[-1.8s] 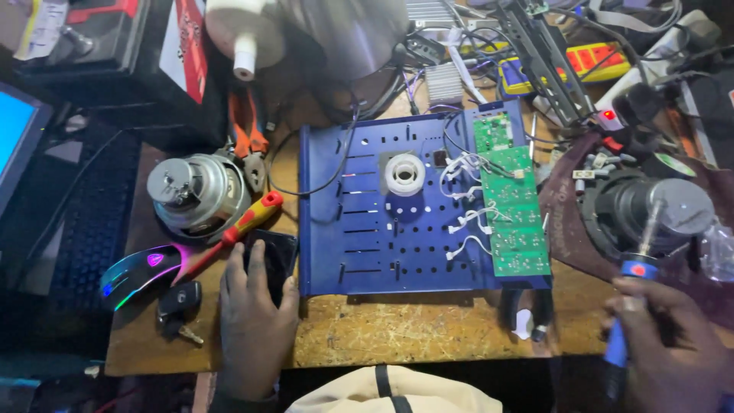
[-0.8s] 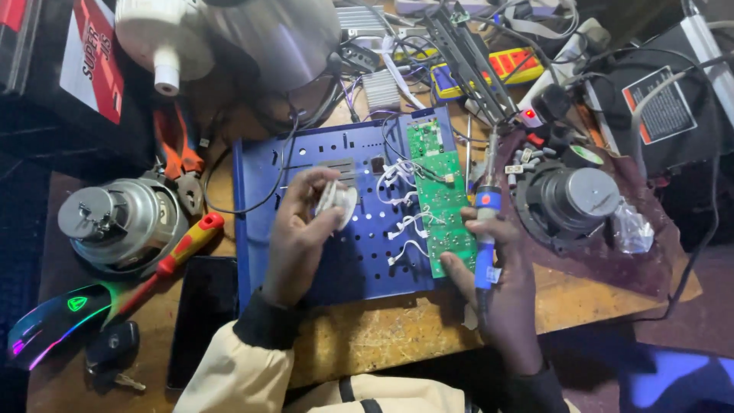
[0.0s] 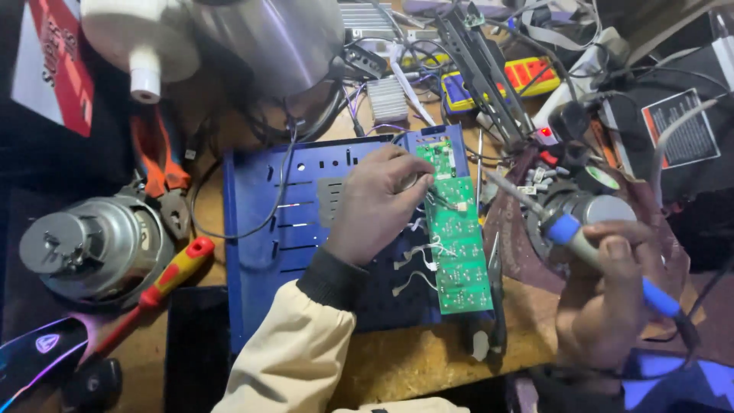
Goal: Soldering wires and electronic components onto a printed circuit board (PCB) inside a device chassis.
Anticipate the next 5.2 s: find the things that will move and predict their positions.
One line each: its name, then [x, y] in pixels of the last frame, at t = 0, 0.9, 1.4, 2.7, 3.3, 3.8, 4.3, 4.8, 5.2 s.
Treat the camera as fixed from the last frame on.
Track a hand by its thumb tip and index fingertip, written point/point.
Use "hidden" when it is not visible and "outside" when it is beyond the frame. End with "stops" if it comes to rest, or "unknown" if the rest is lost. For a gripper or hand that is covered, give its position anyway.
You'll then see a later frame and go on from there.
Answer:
blue-handled soldering iron: [577, 240] [538, 254] [532, 253] [542, 247] [535, 250] [534, 249] [535, 248] [561, 252] [554, 248]
right hand: [610, 240]/[597, 240] [556, 261]/[549, 254] [538, 268]/[531, 254] [561, 249]/[550, 242] [553, 253]/[544, 252] [550, 256]/[543, 255] [553, 252]/[543, 251] [585, 258]/[580, 243] [574, 252]/[565, 240]

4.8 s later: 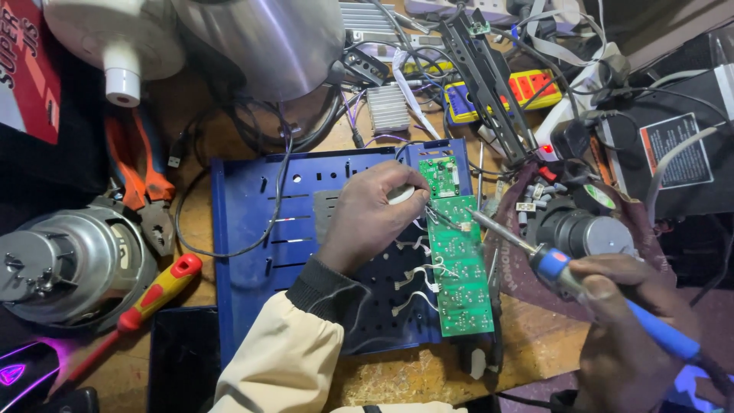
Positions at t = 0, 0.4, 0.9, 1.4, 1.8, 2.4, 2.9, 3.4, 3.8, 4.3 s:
blue-handled soldering iron: [567, 276] [559, 271] [554, 274] [555, 273] [555, 272] [558, 268] [556, 271] [547, 271] [540, 268] [542, 266]
right hand: [592, 284]/[585, 267] [580, 277]/[570, 262] [569, 286]/[560, 281] [570, 280]/[560, 273] [572, 281]/[562, 270] [577, 275]/[565, 264] [579, 277]/[564, 270] [572, 274]/[556, 265] [560, 269]/[550, 263] [560, 267]/[547, 264]

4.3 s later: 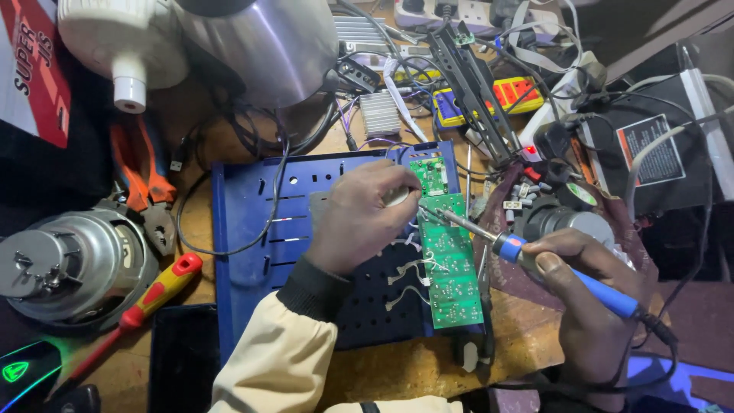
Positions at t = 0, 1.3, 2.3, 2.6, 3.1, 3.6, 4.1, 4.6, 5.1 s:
blue-handled soldering iron: [526, 257] [517, 289] [517, 292] [515, 293] [512, 294] [516, 292] [515, 292] [546, 304] [544, 304]
left hand: [416, 192]/[417, 198] [418, 209]/[426, 214] [423, 208]/[427, 211] [420, 205]/[425, 209] [419, 196]/[422, 200] stops
right hand: [543, 256]/[531, 255] [538, 299]/[527, 290] [535, 300]/[524, 293] [531, 302]/[521, 297] [526, 306]/[515, 297] [532, 303]/[524, 295] [532, 300]/[523, 293] [574, 312]/[565, 300] [566, 311]/[557, 306]

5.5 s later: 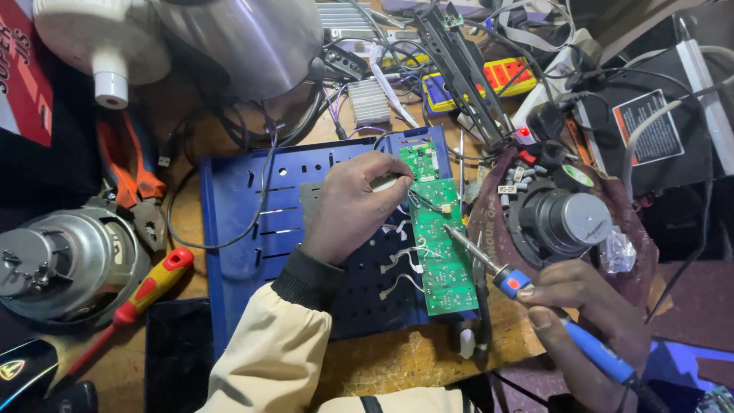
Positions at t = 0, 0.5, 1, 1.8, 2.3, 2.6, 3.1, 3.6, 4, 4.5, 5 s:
blue-handled soldering iron: [529, 294] [534, 288] [538, 286] [541, 286] [540, 285] [540, 285] [563, 269] [540, 157] [565, 193] [555, 204] [556, 204]
white solder wire spool: [384, 184] [384, 182] [384, 182] [384, 182] [384, 181] [385, 183] [383, 179] [372, 169] [386, 180] [399, 190] [402, 192]
left hand: [407, 180]/[412, 181] [407, 178]/[412, 180] [407, 178]/[412, 181] [408, 178]/[413, 180] [410, 178]/[415, 180] [410, 179]/[414, 178] [411, 177]/[413, 178] [399, 170]/[404, 162] [406, 178]/[411, 181] [422, 180]/[422, 187] [421, 187]/[423, 188]
right hand: [538, 310]/[526, 302] [550, 297]/[540, 292] [559, 293]/[547, 281] [562, 291]/[548, 277] [561, 289]/[545, 281] [564, 288]/[547, 278] [609, 275]/[567, 237] [516, 164]/[532, 132] [567, 177]/[565, 185] [563, 194]/[557, 196] [555, 193]/[565, 204]

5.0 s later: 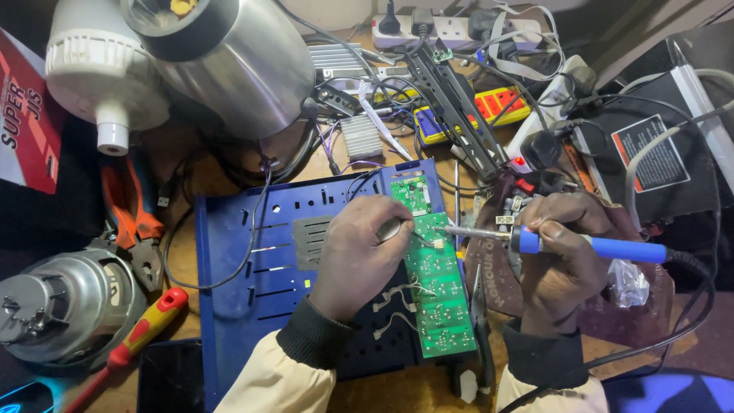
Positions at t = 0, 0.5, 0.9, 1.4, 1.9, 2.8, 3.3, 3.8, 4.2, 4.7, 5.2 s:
right hand: [544, 230]/[556, 241] [546, 233]/[547, 237] [558, 226]/[567, 237] [550, 224]/[551, 229] [549, 229]/[546, 228] [551, 226]/[546, 225] [548, 226]/[551, 235] [555, 227]/[555, 225] [548, 226]/[543, 228] [564, 220]/[587, 223] [559, 223]/[557, 229]

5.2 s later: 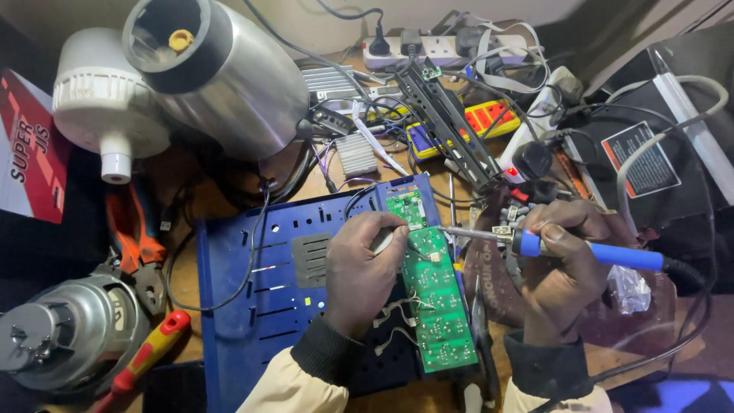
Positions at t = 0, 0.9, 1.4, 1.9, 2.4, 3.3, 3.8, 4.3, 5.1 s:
blue-handled soldering iron: [545, 245] [518, 246] [521, 247] [521, 246] [520, 248] [509, 249] stops
white solder wire spool: [382, 241] [366, 234] [368, 235] [370, 236] [370, 236] [369, 242] [364, 237] [364, 237] [358, 234]
left hand: [404, 229]/[405, 232] [384, 228]/[391, 224] [389, 229]/[395, 223] [388, 228]/[396, 224] [391, 229]/[397, 225] [381, 239]/[387, 238] [379, 238]/[386, 234] [381, 239]/[388, 234] [378, 234]/[381, 230]
right hand: [550, 232]/[549, 237] [516, 234]/[515, 233] [521, 235]/[519, 232] [520, 232]/[519, 231] [521, 232]/[519, 229] [508, 237]/[506, 236] [503, 240]/[503, 239] stops

